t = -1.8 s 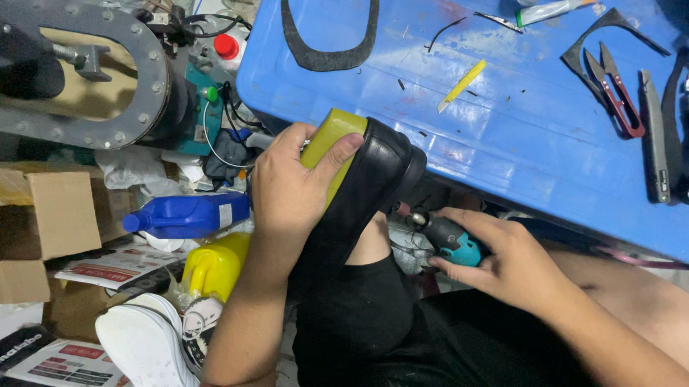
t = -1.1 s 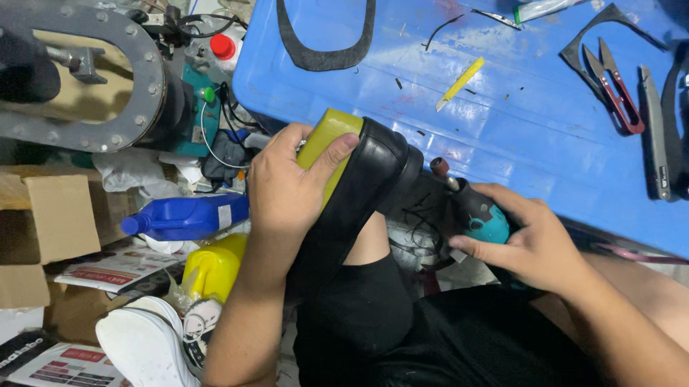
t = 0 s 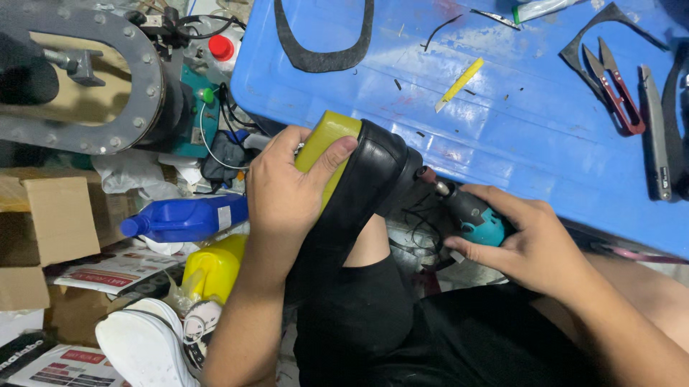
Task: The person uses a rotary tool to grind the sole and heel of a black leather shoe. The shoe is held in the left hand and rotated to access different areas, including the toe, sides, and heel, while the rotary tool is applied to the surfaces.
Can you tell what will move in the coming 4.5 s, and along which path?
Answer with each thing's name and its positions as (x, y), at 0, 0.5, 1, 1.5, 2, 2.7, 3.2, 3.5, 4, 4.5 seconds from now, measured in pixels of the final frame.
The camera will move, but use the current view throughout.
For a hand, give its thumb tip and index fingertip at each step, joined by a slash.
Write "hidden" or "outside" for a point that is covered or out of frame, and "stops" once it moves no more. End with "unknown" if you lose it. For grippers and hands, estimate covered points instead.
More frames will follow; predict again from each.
black leather shoe with yellow-green last: (347, 195) (345, 195) (340, 181) (344, 211) (350, 191) (355, 187) (353, 188) stops
teal and black rotary tool: (479, 220) (447, 249) (499, 216) (523, 237) (506, 237) (492, 230) (486, 232) (487, 234) (487, 228) (477, 237)
left hand: (353, 141)/(318, 148) (351, 142)/(317, 147) (364, 213)/(348, 110) (380, 214)/(326, 187) (392, 211)/(337, 145) (382, 199)/(346, 149) (382, 198)/(347, 153) (380, 196)/(347, 153) stops
right hand: (454, 247)/(461, 193) (435, 276)/(428, 218) (469, 243)/(479, 190) (490, 266)/(500, 200) (477, 266)/(484, 205) (467, 258)/(472, 198) (462, 261)/(464, 201) (463, 262)/(464, 205) (463, 257)/(466, 198) (458, 265)/(458, 207)

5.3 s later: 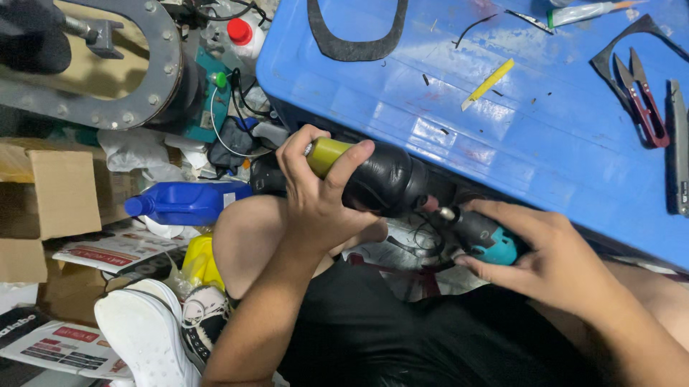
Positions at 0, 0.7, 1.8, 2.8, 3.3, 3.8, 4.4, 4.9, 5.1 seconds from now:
black leather shoe with yellow-green last: (363, 182) (363, 181) (362, 184) (352, 190) (346, 198) (347, 200) (345, 199) (368, 220) (367, 231)
teal and black rotary tool: (488, 239) (481, 243) (487, 232) (504, 237) (490, 246) (480, 250) (491, 245) (451, 235) (450, 236)
left hand: (385, 196)/(364, 146) (386, 194)/(366, 144) (388, 194)/(362, 145) (397, 219)/(340, 166) (387, 227)/(338, 197) (391, 238)/(342, 197) (386, 220)/(336, 197) (387, 224)/(354, 209) (369, 246)/(339, 217)
right hand: (466, 265)/(465, 207) (465, 268)/(463, 212) (463, 258)/(466, 200) (474, 269)/(476, 209) (468, 278)/(467, 218) (457, 282)/(452, 225) (469, 277)/(471, 221) (430, 250)/(429, 205) (423, 256)/(426, 213)

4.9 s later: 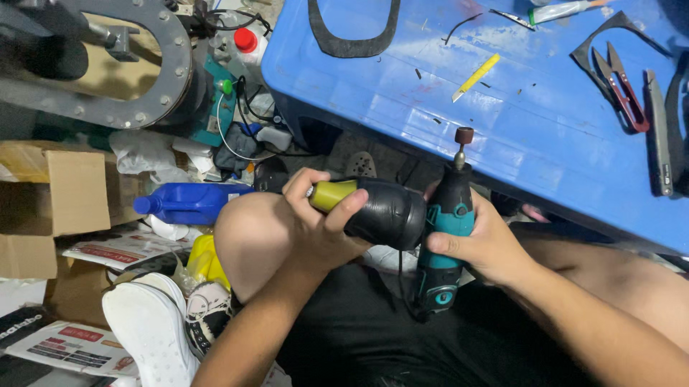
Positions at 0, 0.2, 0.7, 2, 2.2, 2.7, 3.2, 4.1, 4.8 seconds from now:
black leather shoe with yellow-green last: (368, 213) (368, 224) (360, 224) (352, 213) (354, 204) stops
teal and black rotary tool: (448, 228) (446, 228) (451, 227) (515, 210) (514, 212) (507, 200) (502, 198) (494, 210) (485, 223)
left hand: (387, 219)/(355, 199) (370, 241)/(341, 206) (362, 249)/(330, 211) (373, 206)/(362, 131) (378, 185)/(364, 123) stops
right hand: (428, 242)/(427, 201) (421, 246)/(424, 208) (421, 255)/(427, 213) (480, 222)/(491, 191) (498, 235)/(504, 180) (486, 227)/(494, 175) (479, 226)/(491, 178) (475, 242)/(479, 190) (472, 257)/(467, 199)

